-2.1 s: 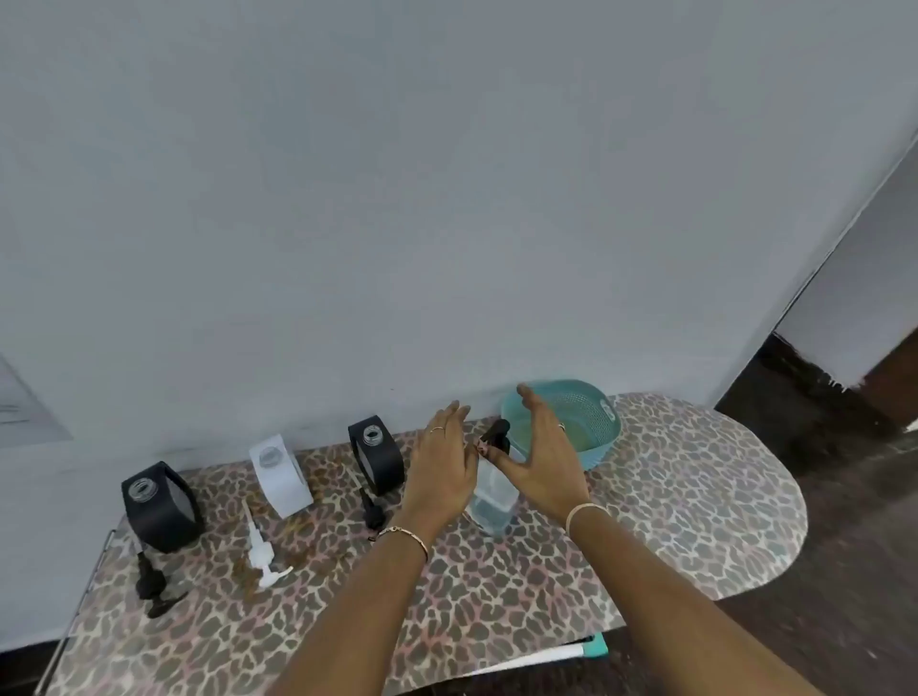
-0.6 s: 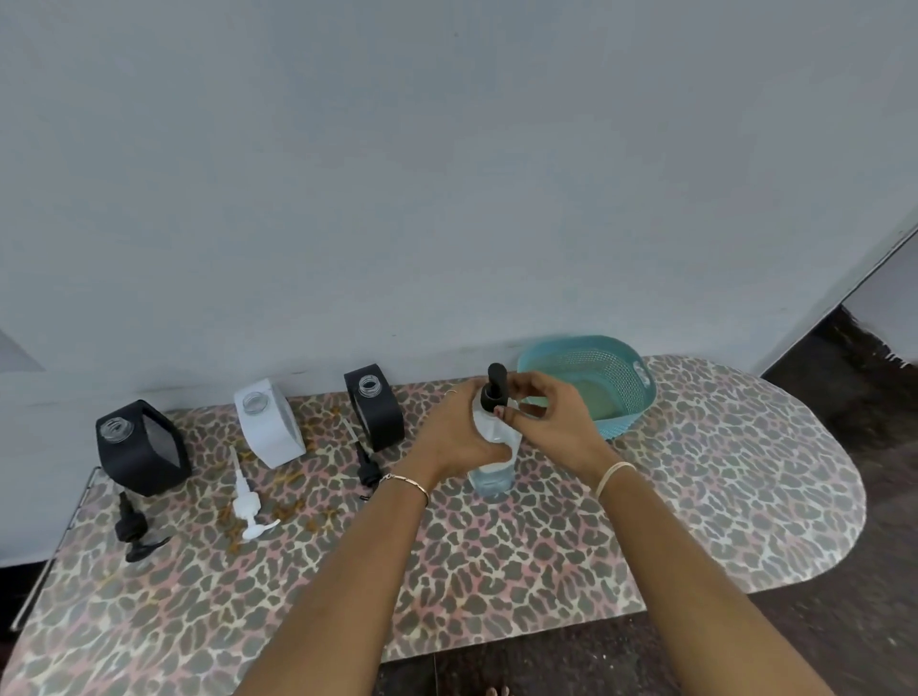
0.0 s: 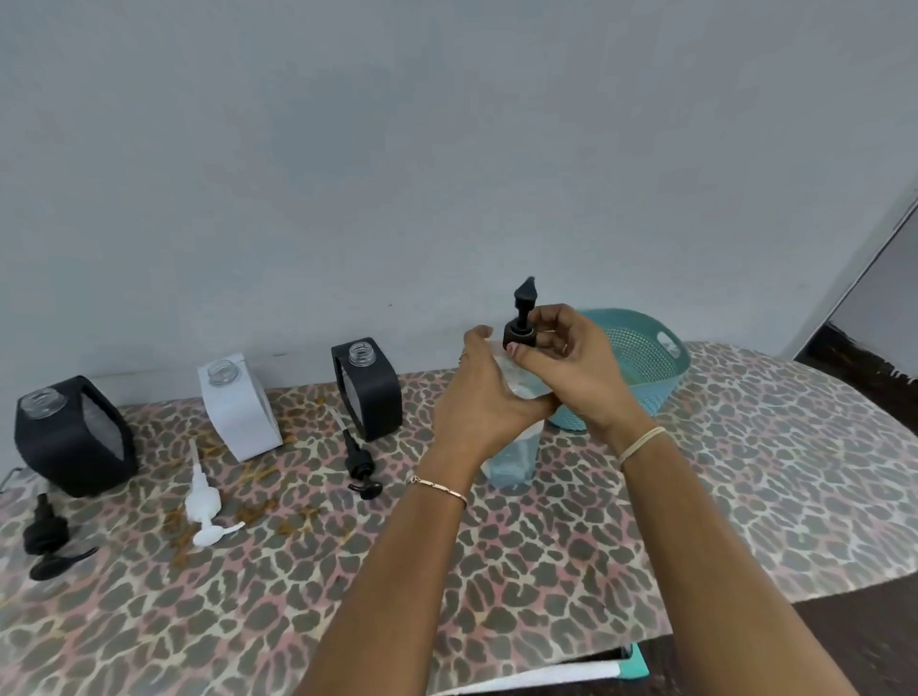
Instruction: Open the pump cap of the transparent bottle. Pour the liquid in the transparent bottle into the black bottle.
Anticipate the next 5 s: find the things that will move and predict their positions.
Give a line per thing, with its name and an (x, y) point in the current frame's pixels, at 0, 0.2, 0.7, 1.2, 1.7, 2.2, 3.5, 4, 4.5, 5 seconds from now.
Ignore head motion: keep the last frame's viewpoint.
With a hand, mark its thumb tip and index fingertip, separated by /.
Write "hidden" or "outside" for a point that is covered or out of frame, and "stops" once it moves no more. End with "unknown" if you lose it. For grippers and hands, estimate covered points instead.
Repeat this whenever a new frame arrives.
transparent bottle: (518, 423) (516, 432) (525, 446) (526, 449) (523, 446) (522, 442) stops
black pump cap with long tube: (522, 319) (521, 322) (524, 329) (527, 322) (522, 317) (625, 236) (761, 417) (688, 449) (662, 453) (637, 453)
right hand: (507, 352)/(518, 324) (483, 342)/(499, 324) (496, 348)/(526, 321) (501, 348)/(515, 312) (501, 344)/(509, 318) (594, 238)/(600, 230) (747, 396)/(731, 397) (662, 435)/(690, 445) (659, 443)/(693, 442) (633, 449)/(666, 429)

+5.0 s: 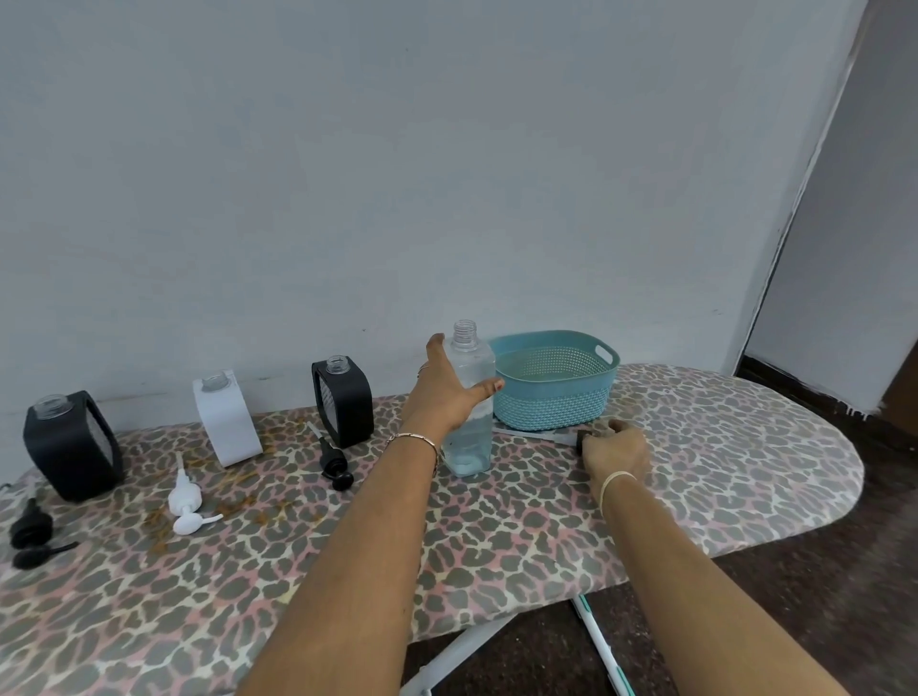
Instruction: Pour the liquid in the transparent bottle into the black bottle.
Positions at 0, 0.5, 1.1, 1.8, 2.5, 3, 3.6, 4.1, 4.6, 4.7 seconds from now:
transparent bottle: (468, 405) (467, 404) (464, 393) (467, 392) (471, 399) (501, 406) (500, 406) (501, 399) stops
black square bottle: (343, 402) (343, 402) (343, 387) (347, 392) (391, 410) (420, 448) (424, 437) stops
left hand: (501, 382)/(443, 335) (505, 380)/(442, 333) (364, 381)/(316, 360) (373, 393)/(315, 364) (394, 404)/(363, 375) (396, 448)/(395, 399) (417, 439)/(402, 394) stops
right hand: (580, 439)/(608, 422) (498, 413)/(539, 368) (426, 403)/(483, 371) (435, 393)/(486, 380) (442, 398)/(491, 379) (480, 421)/(521, 372) (487, 425)/(500, 368) (498, 418)/(491, 359) (499, 411)/(486, 354) (499, 409)/(486, 352)

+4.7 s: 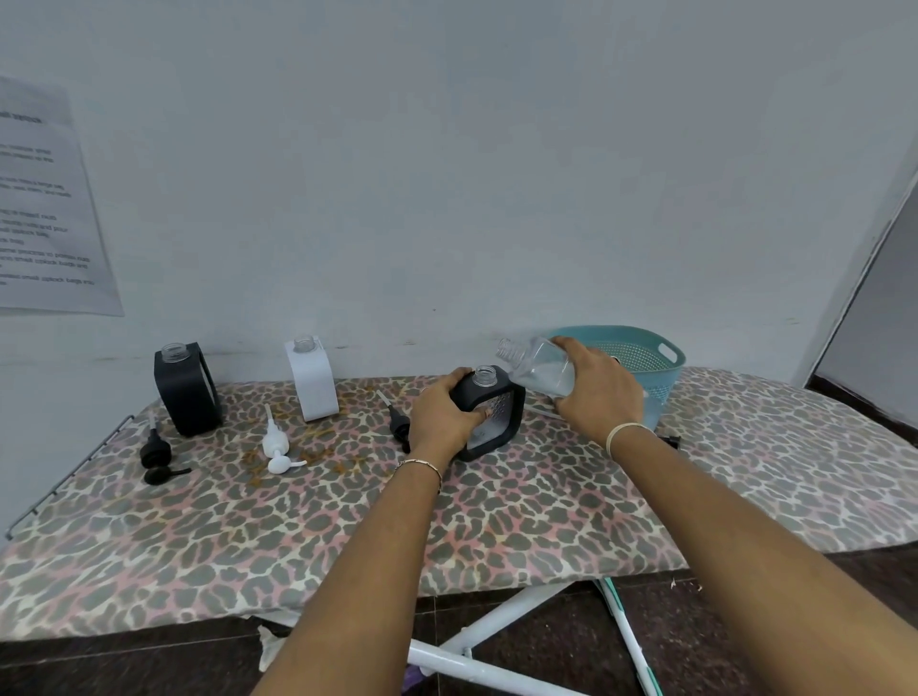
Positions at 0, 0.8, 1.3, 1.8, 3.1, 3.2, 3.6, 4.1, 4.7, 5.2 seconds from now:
right hand: (564, 393)/(556, 338) (568, 384)/(551, 330) (573, 381)/(549, 328) (574, 378)/(549, 326) (582, 370)/(547, 325) stops

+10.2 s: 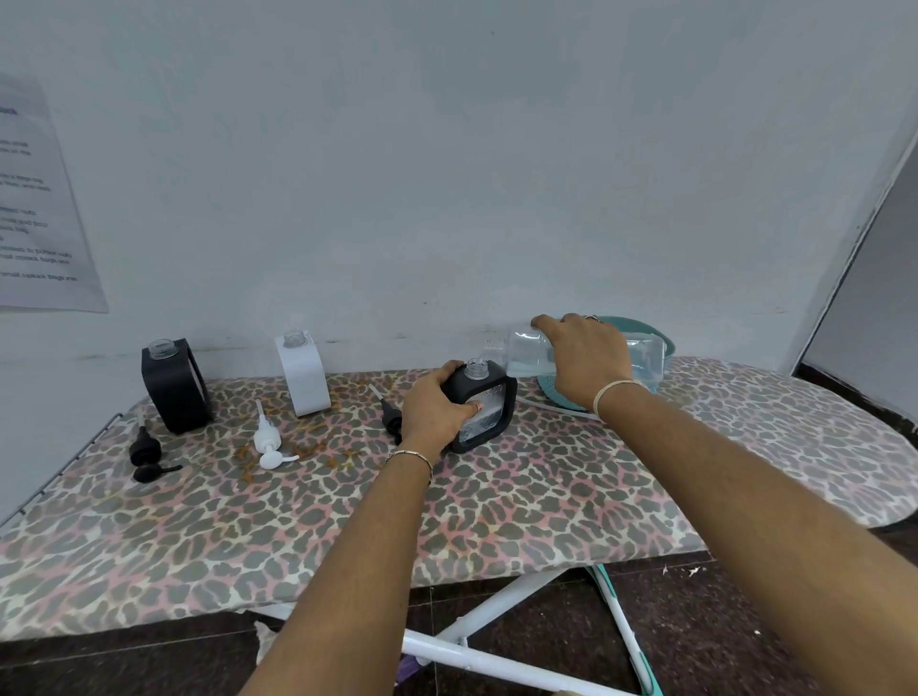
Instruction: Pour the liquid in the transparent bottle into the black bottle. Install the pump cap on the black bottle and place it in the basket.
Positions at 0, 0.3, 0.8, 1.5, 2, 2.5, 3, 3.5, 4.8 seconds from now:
transparent bottle: (571, 354) (571, 354) (572, 355) (572, 355) (555, 362) (556, 374) (562, 379) stops
black pump cap with short tube: (392, 419) (392, 419) (392, 419) (392, 419) (392, 419) (392, 419) (392, 419) (392, 419) (405, 308)
left hand: (482, 407)/(463, 362) (482, 406)/(464, 362) (482, 406)/(463, 362) (482, 406)/(464, 363) (480, 404)/(463, 361) (474, 405)/(465, 361) (471, 414)/(467, 361) (432, 417)/(381, 355) (421, 313)/(405, 304)
right hand: (573, 354)/(537, 316) (573, 355)/(539, 317) (574, 354)/(540, 318) (574, 355)/(540, 318) (543, 375)/(550, 328) (527, 370)/(567, 347) (529, 375)/(580, 352) (528, 411)/(594, 379) (453, 439)/(524, 393)

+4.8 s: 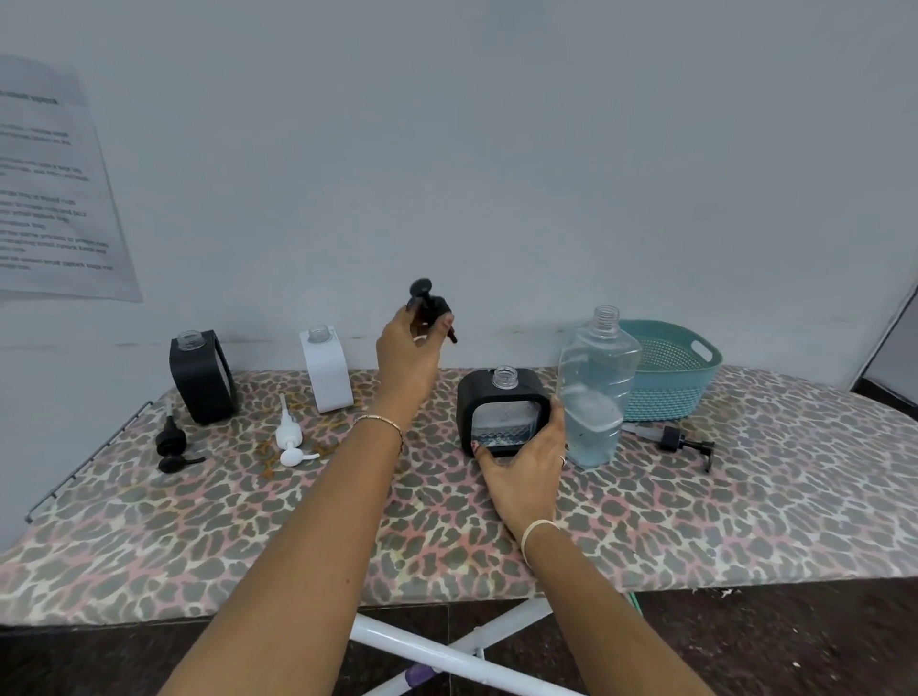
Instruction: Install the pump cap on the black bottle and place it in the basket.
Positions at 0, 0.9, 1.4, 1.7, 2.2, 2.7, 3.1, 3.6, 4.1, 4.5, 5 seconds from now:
black pump cap with short tube: (432, 307) (510, 357) stops
left hand: (448, 313)/(432, 302) (523, 369)/(504, 340) (529, 398)/(502, 362) (506, 407)/(485, 365) (503, 403)/(494, 371) (498, 405)/(482, 366) stops
right hand: (477, 446)/(554, 401) (480, 445)/(553, 402) (487, 445)/(554, 403) (531, 441)/(557, 394) (503, 378)/(507, 354) (525, 374)/(517, 364) (525, 370)/(526, 341) (498, 369)/(495, 354) (499, 369)/(507, 355) (498, 375)/(505, 363) (503, 373)/(515, 353)

